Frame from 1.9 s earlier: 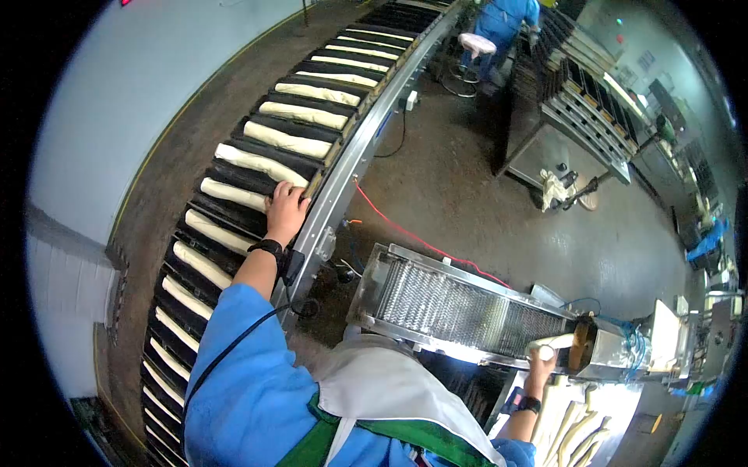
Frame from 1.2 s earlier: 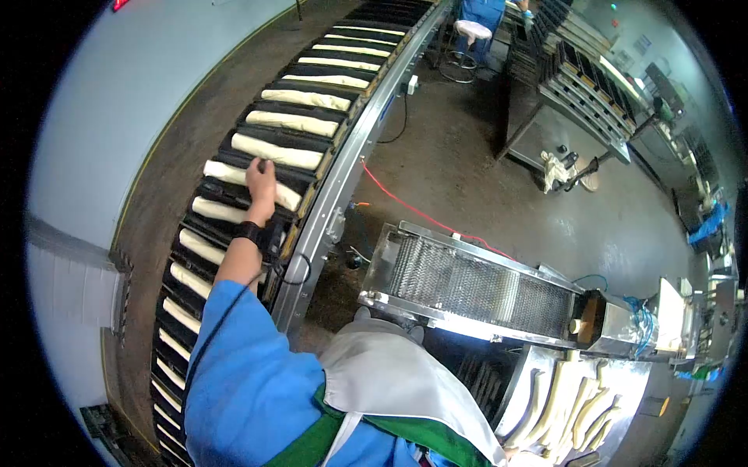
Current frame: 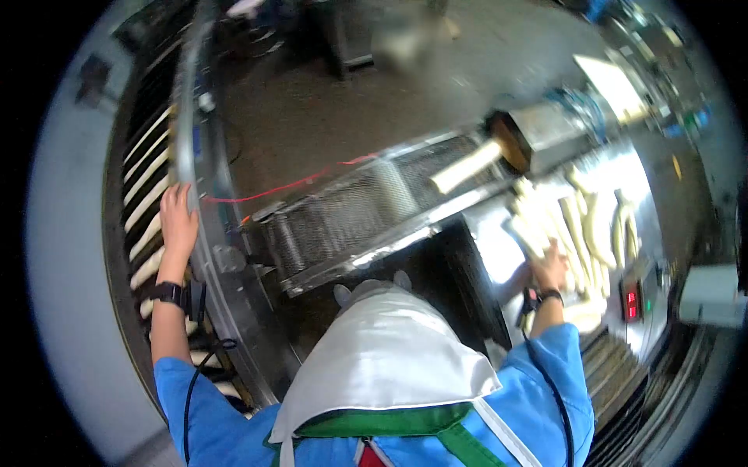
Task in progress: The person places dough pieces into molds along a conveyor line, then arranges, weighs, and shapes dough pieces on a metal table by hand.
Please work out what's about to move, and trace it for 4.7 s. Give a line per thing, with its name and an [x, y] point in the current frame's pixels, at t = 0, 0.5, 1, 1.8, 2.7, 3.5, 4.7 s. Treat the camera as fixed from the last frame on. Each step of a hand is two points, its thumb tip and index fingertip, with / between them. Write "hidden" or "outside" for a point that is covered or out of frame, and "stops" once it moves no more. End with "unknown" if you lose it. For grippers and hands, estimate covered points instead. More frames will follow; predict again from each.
pale dough log: [532, 239] [532, 239] [532, 239] [511, 230] [223, 40] [178, 126] [178, 126]
pale dough log: [467, 166] [467, 166] [458, 161] [387, 169] [154, 160] stops
crooked dough log: hidden [543, 245] [543, 245] [526, 221] [215, 52] [177, 93] [177, 93]
left hand: [192, 210]/[187, 184] [443, 212]/[447, 192] [414, 195]/[415, 173] [371, 168]/[378, 174] [169, 137]/[176, 140] [173, 144]/[174, 149] [176, 138]/[177, 137]
right hand: [532, 262]/[554, 242] [529, 308]/[556, 283] [553, 263]/[578, 244] [506, 276]/[524, 257] [168, 58]/[177, 56] [345, 160]/[339, 135] [209, 23]/[209, 22]

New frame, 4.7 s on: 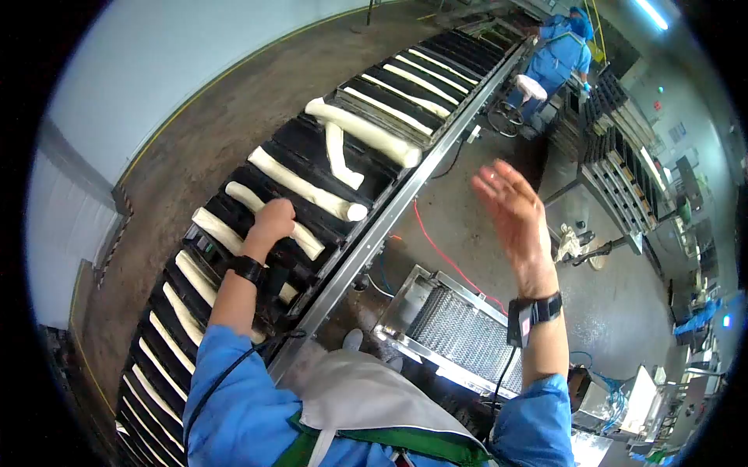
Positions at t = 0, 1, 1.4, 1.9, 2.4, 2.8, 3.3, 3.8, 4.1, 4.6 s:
pale dough log: [306, 187] [306, 187] [306, 187] [306, 187] [306, 187] [302, 168] [288, 171] stops
crooked dough log: [338, 158] [318, 110] [311, 139] [360, 122] [360, 122] [360, 122] [360, 122] [360, 122] [356, 132] [363, 124]
pale dough log: hidden [577, 304] [577, 304] [577, 304] [560, 226] [560, 211] [593, 353] [609, 368] stops
pale dough log: hidden hidden hidden hidden hidden [600, 249] [600, 249] [600, 249] [600, 241] [615, 278]
left hand: [289, 216]/[291, 210] [320, 105]/[315, 110] [317, 141]/[286, 141] [288, 150]/[275, 144] [218, 234]/[215, 243] [351, 162]/[323, 159] [373, 122]/[361, 101] [382, 107]/[360, 106] [369, 155]/[336, 151] [383, 147]/[360, 136]
right hand: [507, 196]/[500, 168] [513, 251]/[507, 247] [518, 236]/[514, 235] [522, 240]/[524, 227] [513, 239]/[517, 225] [540, 217]/[541, 212] [578, 370]/[581, 371] [565, 322]/[572, 317] [553, 255]/[555, 242] [619, 316]/[616, 317]

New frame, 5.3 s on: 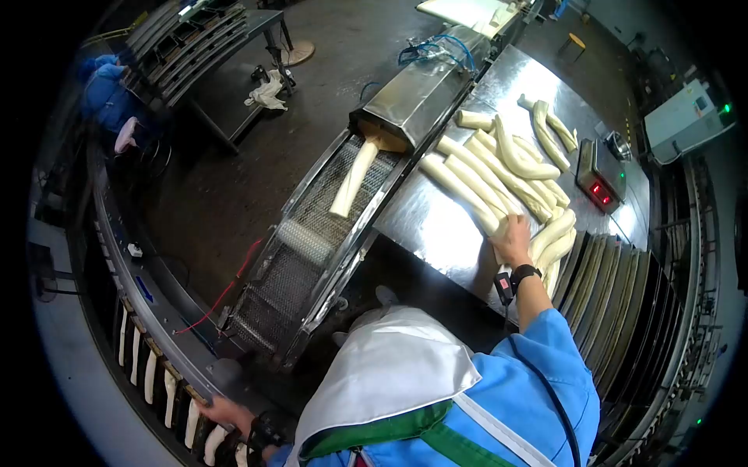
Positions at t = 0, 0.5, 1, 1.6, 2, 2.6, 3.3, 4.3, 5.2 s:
pale dough log: [354, 177] [354, 177] [315, 220] [301, 228] [449, 209] [441, 201] stops
pale dough log: hidden hidden hidden [327, 208] [327, 208] [327, 208] [327, 208] [292, 257] [284, 286]
left hand: [208, 393]/[196, 399] [218, 269]/[211, 249] [266, 355]/[257, 342] [266, 384]/[257, 374] [239, 360]/[235, 351] [218, 344]/[215, 340] [286, 303]/[263, 287] [293, 309]/[275, 290] [281, 331]/[265, 310]
right hand: [494, 239]/[507, 214] [486, 216]/[494, 178] [341, 252]/[316, 234] [319, 237]/[316, 220] [489, 247]/[494, 245] [471, 228]/[483, 215] [481, 253]/[508, 217] [465, 246]/[477, 225] [459, 242]/[473, 219]

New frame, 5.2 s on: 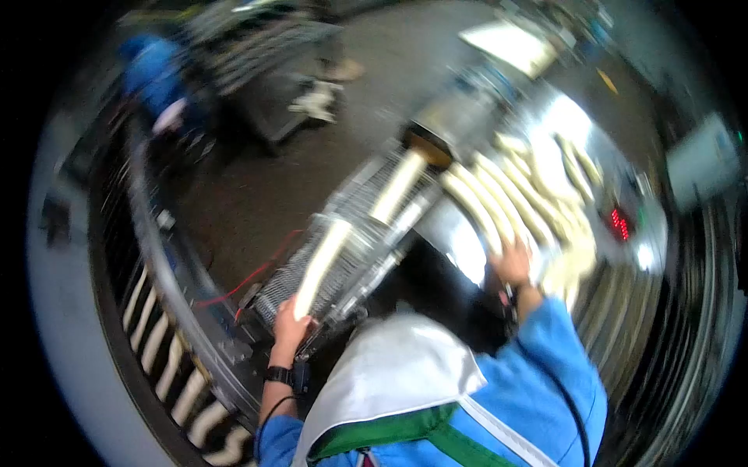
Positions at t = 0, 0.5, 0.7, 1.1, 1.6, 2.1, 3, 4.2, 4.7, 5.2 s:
pale dough log: [472, 210] [472, 210] [472, 210] [472, 210] [472, 210] [462, 202] [120, 213] [118, 263] stops
pale dough log: [321, 266] [306, 287] [304, 301] [362, 226] [464, 217] [456, 216] [102, 231] [149, 286] [152, 300] [147, 324]
pale dough log: [397, 187] [397, 187] [397, 187] [397, 187] [344, 216] [322, 217] [140, 296] [135, 304] stops
pale dough log: hidden hidden hidden [443, 173] [443, 173] [443, 173] [443, 173] [169, 179] [139, 241] [139, 241]
pale dough log: hidden hidden hidden hidden hidden hidden hidden hidden [324, 135] [311, 147]
left hand: [306, 318]/[296, 295] [288, 324]/[281, 310] [294, 323]/[301, 321] [340, 218]/[372, 228] [324, 265]/[316, 249] [314, 256]/[307, 249] [149, 282]/[154, 293] [153, 275]/[159, 285] [153, 305]/[146, 304] [155, 324]/[153, 327]
right hand: [490, 255]/[504, 236] [492, 257]/[505, 238] [477, 257]/[486, 231] [384, 248]/[382, 228] [481, 251]/[490, 231] [478, 268]/[483, 230] [112, 202]/[114, 199] [154, 148]/[154, 152] [298, 177]/[287, 160] [307, 170]/[305, 161]

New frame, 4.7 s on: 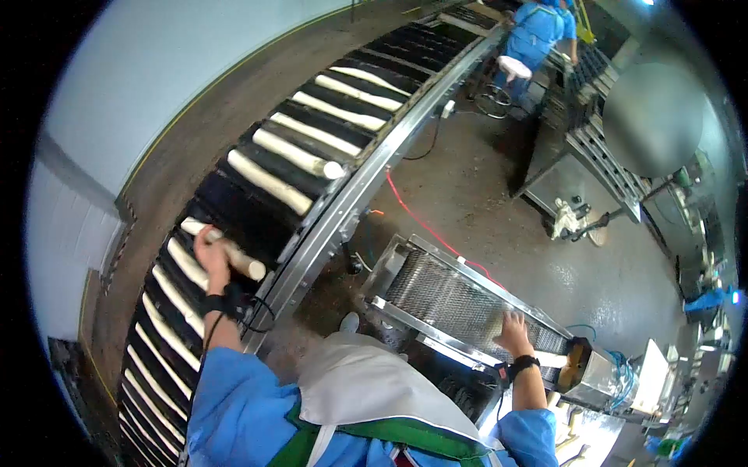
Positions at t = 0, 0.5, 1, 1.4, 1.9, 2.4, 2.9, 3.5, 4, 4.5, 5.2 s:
pale dough log: outside outside outside outside outside outside outside outside outside [523, 379] [489, 89]
pale dough log: outside outside outside outside outside outside outside outside outside [525, 369] [476, 90]
pale dough log: [224, 248] [193, 262] [169, 270] [200, 252] [254, 181] [261, 199] hidden hidden hidden hidden hidden
pale dough log: [549, 360] [534, 356] [312, 234] [281, 161] stops
pale dough log: hidden hidden hidden hidden hidden [574, 307] [571, 318] [551, 393] [549, 381] [542, 356] [438, 92]
bunch of pale dough logs: hidden hidden hidden hidden hidden hidden [583, 402] [549, 432] [562, 407] [558, 377] [500, 102]
left hand: [221, 241]/[211, 225] [203, 271]/[197, 256] [182, 247]/[188, 243] [217, 261]/[203, 258] [283, 206]/[277, 193] [256, 198]/[248, 180] [516, 226]/[527, 220] [555, 390]/[553, 371] [556, 381]/[550, 366] [558, 363]/[554, 363] [465, 79]/[469, 81]
right hand: [493, 342]/[506, 310] [505, 348]/[512, 337] [372, 285]/[354, 226] [418, 231]/[404, 211] [527, 282]/[532, 267] [547, 308]/[557, 292] [555, 321]/[566, 315] [547, 442]/[549, 449] [555, 430]/[553, 428] [553, 387]/[546, 381] [518, 107]/[513, 92]

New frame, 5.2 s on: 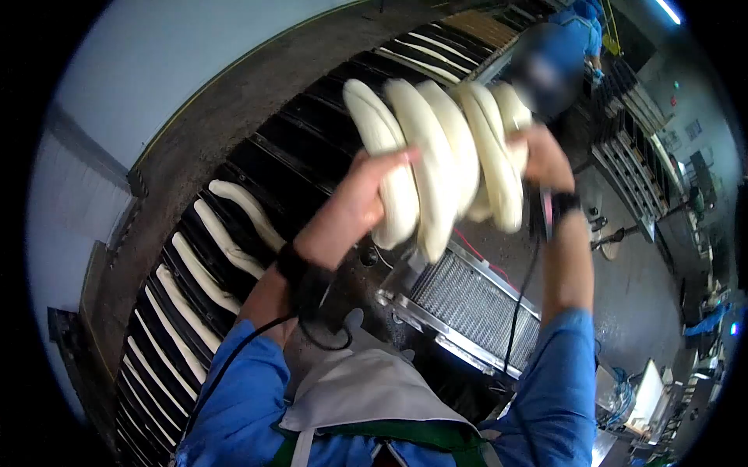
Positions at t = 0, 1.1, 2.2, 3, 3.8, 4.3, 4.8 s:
pale dough log: [386, 158] [336, 120] [320, 133] [320, 133] [315, 150] [310, 139] [310, 139]
bunch of pale dough logs: [479, 152] [377, 105] stops
pale dough log: hidden [541, 354] [333, 147] [283, 160] stops
pale dough log: hidden hidden hidden [539, 278] [539, 278] [538, 256] [548, 400]
left hand: [412, 149]/[427, 142] [369, 134]/[363, 120] [243, 130]/[244, 132] [291, 127]/[265, 111] [317, 155]/[310, 139] [358, 110]/[361, 114] [400, 107]/[400, 101]
right hand: [498, 163]/[494, 143] [506, 340]/[514, 333] [409, 178]/[404, 133] [498, 274]/[494, 269] [485, 332]/[490, 320] [488, 336]/[500, 323] [545, 448]/[548, 448]

